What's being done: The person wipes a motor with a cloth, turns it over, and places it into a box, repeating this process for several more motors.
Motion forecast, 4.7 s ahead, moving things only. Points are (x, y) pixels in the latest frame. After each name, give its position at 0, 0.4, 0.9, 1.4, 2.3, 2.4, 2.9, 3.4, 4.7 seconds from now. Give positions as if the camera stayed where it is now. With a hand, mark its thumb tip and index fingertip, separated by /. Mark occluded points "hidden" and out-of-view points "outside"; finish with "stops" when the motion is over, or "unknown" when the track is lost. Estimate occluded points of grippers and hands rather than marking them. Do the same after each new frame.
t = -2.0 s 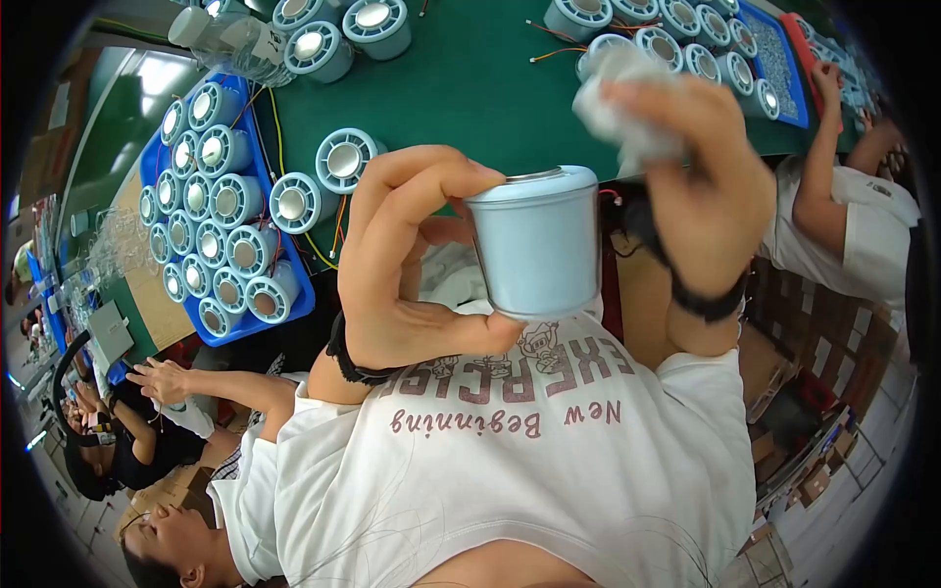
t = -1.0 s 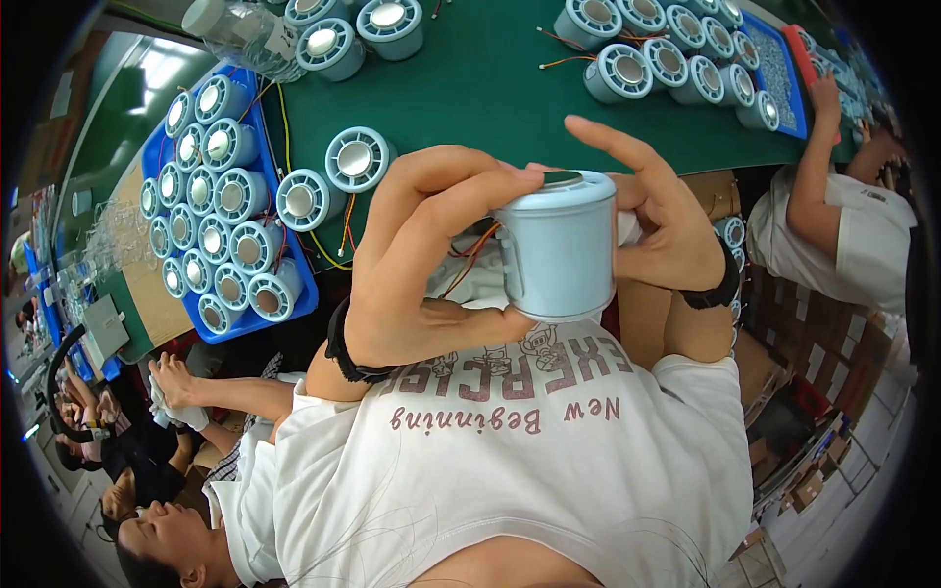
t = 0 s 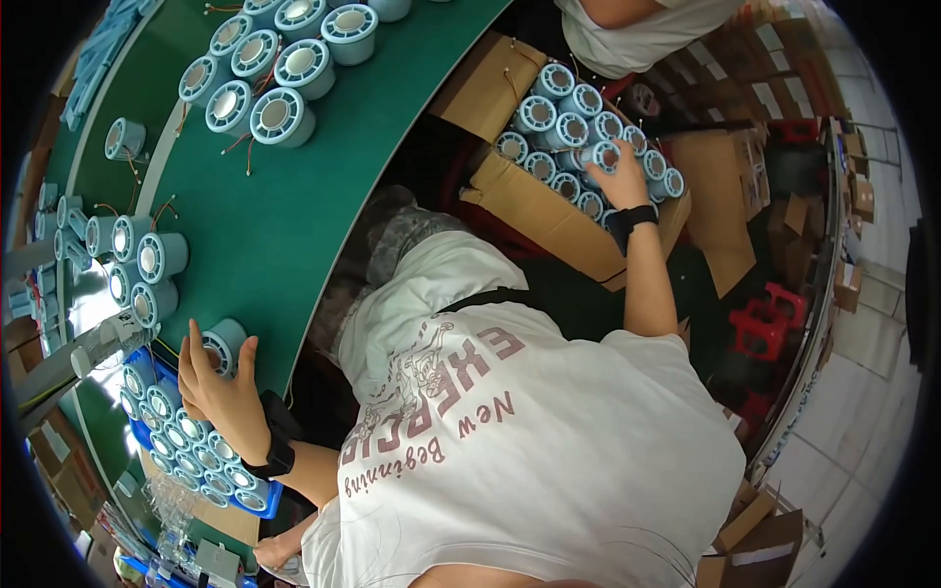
white cloth: (376, 296) (357, 299) (332, 302) (378, 238) (534, 231) hidden hidden hidden (237, 374)
light blue motor: (601, 159) (594, 177) stops
light blue motor: (221, 348) (214, 358) (303, 363) (320, 294) (483, 228) (577, 178) (600, 154) (604, 135) hidden
left hand: (238, 340)/(187, 319) (245, 350)/(162, 349) (303, 419)/(201, 287) (362, 341)/(148, 345) (427, 275)/(398, 206) (427, 272)/(403, 198) (451, 231)/(457, 178) (418, 224)/(404, 165) (242, 350)/(225, 333)
right hand: (589, 165)/(617, 142) (602, 146)/(637, 117) (366, 364)/(249, 317) (362, 302)/(285, 229) (487, 262)/(479, 194) (566, 201)/(585, 160) (585, 159)/(617, 136) (594, 136)/(617, 103) (241, 14)/(196, 17)

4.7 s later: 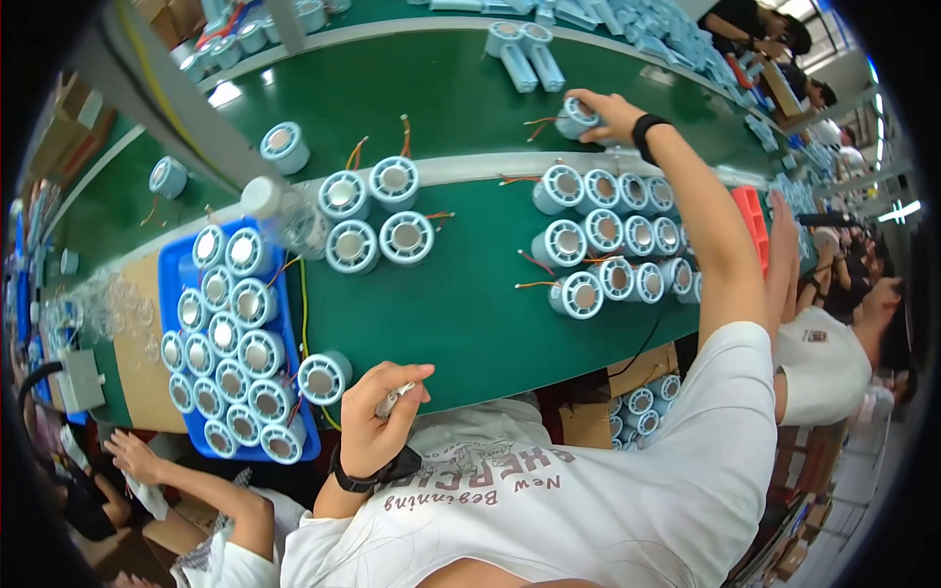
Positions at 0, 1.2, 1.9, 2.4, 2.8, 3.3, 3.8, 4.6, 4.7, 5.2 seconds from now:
white cloth: (394, 398) (409, 425) (389, 439) (415, 448) (484, 453) (549, 452) (545, 438) (430, 444) (419, 440) hidden
light blue motor: (576, 116) (377, 352) stops
light blue motor: hidden (468, 319) (433, 425) (478, 427) (507, 436) (665, 474) (650, 454) hidden hidden hidden
light blue motor: hidden hidden hidden hidden hidden hidden hidden (502, 116) (510, 113) (474, 383)
left hand: (414, 388)/(424, 370) (425, 416)/(419, 390) (453, 444)/(406, 359) (473, 449)/(438, 376) (486, 451)/(507, 421) (548, 459)/(585, 434) (550, 437)/(574, 414) (459, 427)/(477, 411) (447, 429)/(462, 411) (477, 406)/(443, 362)
right hand: (585, 140)/(565, 95) (459, 355)/(468, 275) (464, 461)/(430, 389) (482, 449)/(462, 377) (529, 480)/(487, 390) (652, 478)/(677, 466) (638, 456)/(663, 453) (496, 119)/(479, 87) (509, 125)/(489, 95) (484, 414)/(479, 321)

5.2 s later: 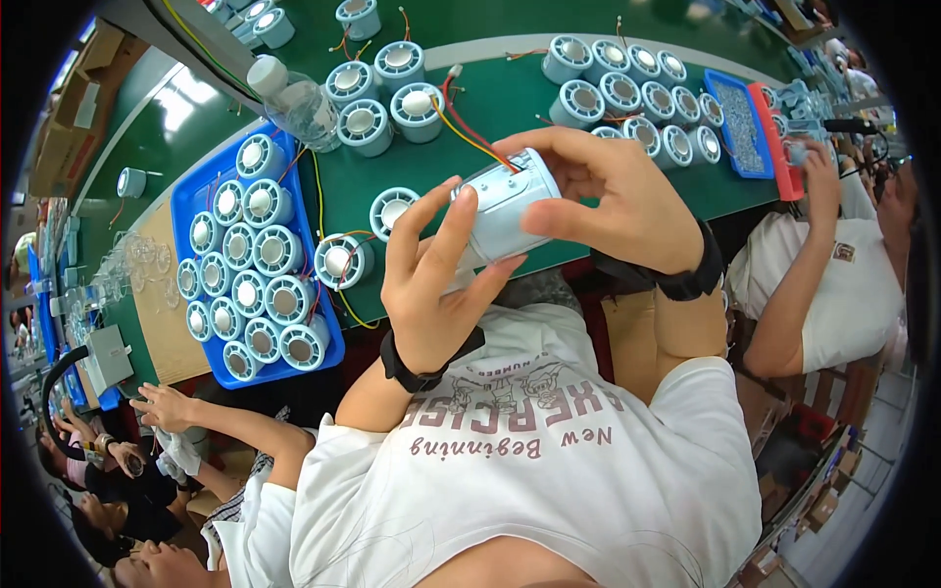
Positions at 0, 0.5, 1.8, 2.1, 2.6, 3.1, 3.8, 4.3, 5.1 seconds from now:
light blue motor: (506, 209) (551, 268) (407, 148) (375, 172) stops
light blue motor: hidden hidden hidden hidden hidden outside (553, 268) (607, 285) (695, 386)
left hand: (514, 258)/(467, 179) (472, 248)/(519, 262) (428, 238)/(418, 198) (433, 254)/(432, 217) (427, 259)/(388, 202) (437, 263)/(384, 204) (542, 304)/(506, 202) (555, 328)/(592, 278) (661, 368)/(679, 366)
right hand: (520, 236)/(504, 152) (574, 322)/(537, 195) (437, 166)/(385, 119) (401, 177)/(343, 155) (480, 9)/outside (485, 6)/outside (594, 329)/(592, 190) (600, 345)/(588, 241) (678, 387)/(706, 381)

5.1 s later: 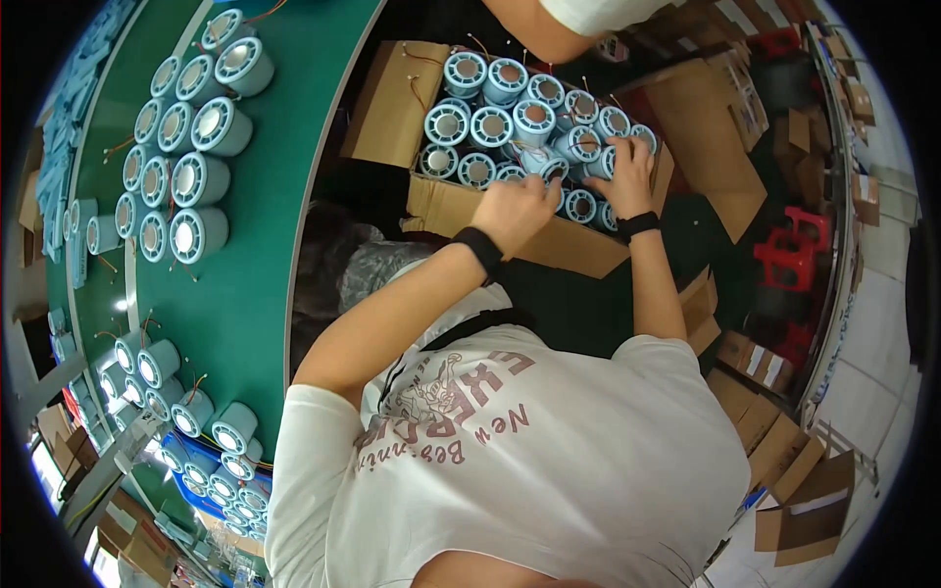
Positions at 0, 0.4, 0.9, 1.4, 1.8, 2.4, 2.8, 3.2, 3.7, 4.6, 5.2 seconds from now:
light blue motor: (545, 166) (552, 175) (633, 198) (643, 184) hidden hidden hidden hidden hidden hidden hidden
light blue motor: hidden hidden hidden hidden hidden hidden (115, 171) (109, 234) (83, 328) (237, 388) (232, 391)
light blue motor: hidden hidden hidden hidden hidden hidden hidden hidden (98, 332) (205, 394) (204, 394)
left hand: (532, 204)/(548, 180) (513, 147)/(526, 115) (519, 160)/(544, 137) (506, 153)/(516, 123) (502, 128)/(507, 103) (278, 361)/(232, 354) (244, 436)/(209, 458) (253, 423)/(207, 438) (253, 413)/(221, 433) (248, 415)/(199, 423) (271, 470)/(248, 478)
right hand: (593, 177)/(611, 144) (538, 196)/(563, 162) (626, 210)/(647, 180) (628, 194)/(647, 163) (544, 130)/(562, 65) (121, 127)/(107, 100) (121, 176)/(90, 186) (128, 218)/(92, 241) (109, 319)/(67, 319) (248, 404)/(181, 368) (115, 219)/(97, 218)

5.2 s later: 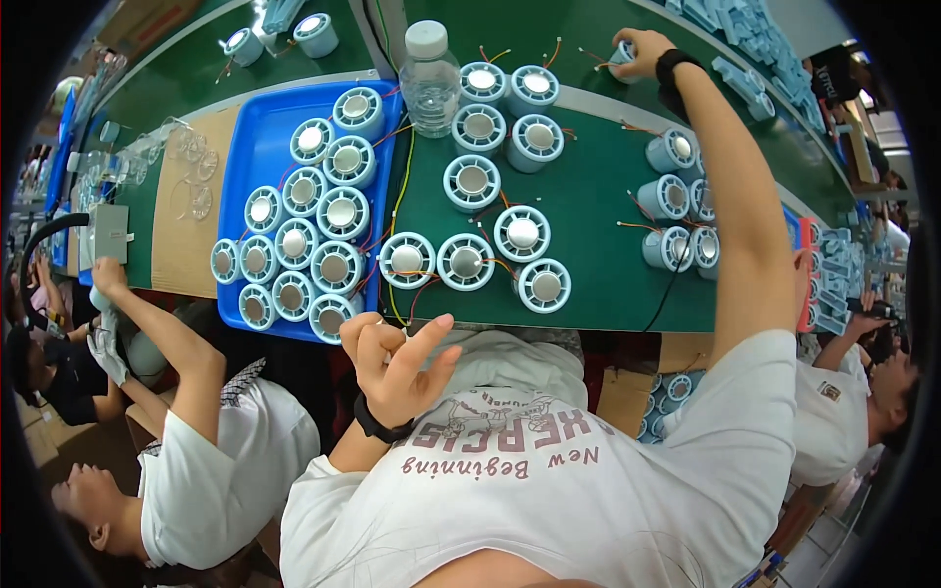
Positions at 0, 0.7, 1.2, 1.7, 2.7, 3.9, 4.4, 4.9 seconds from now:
white cloth: hidden (543, 358) (551, 363) (560, 376) (497, 298) (505, 316) (555, 351) (483, 296)
light blue motor: (544, 285) (544, 285) (544, 285) (544, 285) (544, 285) (546, 297) (600, 376) (590, 349)
left hand: (460, 340)/(445, 311) (589, 425)/(606, 272) (592, 373)/(599, 271) (594, 394)/(628, 324) (523, 304)/(542, 240) (540, 325)/(549, 261) (577, 382)/(599, 290) (544, 375)/(583, 338)
right hand: (616, 71)/(611, 39) (640, 366)/(633, 306) (613, 386)/(655, 328) (602, 401)/(635, 322) (652, 403)/(677, 379) (666, 388)/(694, 360) (579, 396)/(618, 317) (574, 395)/(601, 317)

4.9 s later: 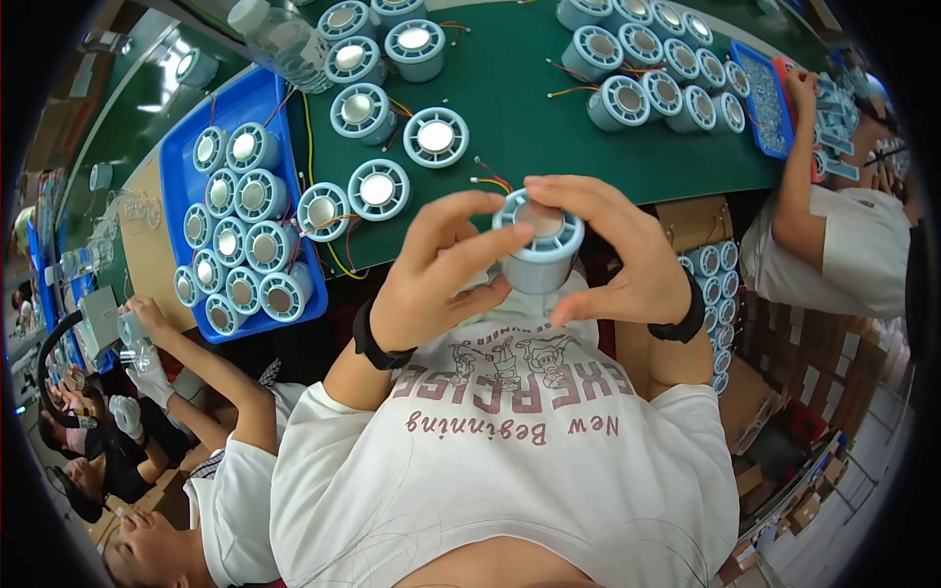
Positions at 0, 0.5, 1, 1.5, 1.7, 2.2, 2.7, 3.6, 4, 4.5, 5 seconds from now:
white cloth: (394, 217) (330, 195) hidden hidden hidden hidden hidden hidden hidden hidden (510, 280)
light blue motor: (538, 240) (446, 78) (416, 88) stops
light blue motor: hidden hidden outside outside outside (493, 6) (490, 117) (482, 119) stops
light blue motor: hidden hidden hidden outside outside outside (504, 45) (502, 176) stops
light blue motor: hidden hidden hidden hidden hidden hidden hidden hidden outside (516, 196) (584, 261)
left hand: (507, 287)/(522, 228) (399, 201)/(381, 157) (432, 197)/(428, 129) (429, 192)/(436, 140) (431, 192)/(435, 145) (433, 200)/(440, 154) (442, 209)/(439, 149) (390, 228)/(366, 189) (386, 269)/(368, 232) (481, 238)/(503, 170) (572, 296)/(555, 169)
right hand: (545, 302)/(535, 196) (472, 97)/(412, 54) outside outside outside (507, 12)/outside (487, 154)/(491, 92) outside outside (583, 226)/(478, 140) (596, 293)/(653, 180)

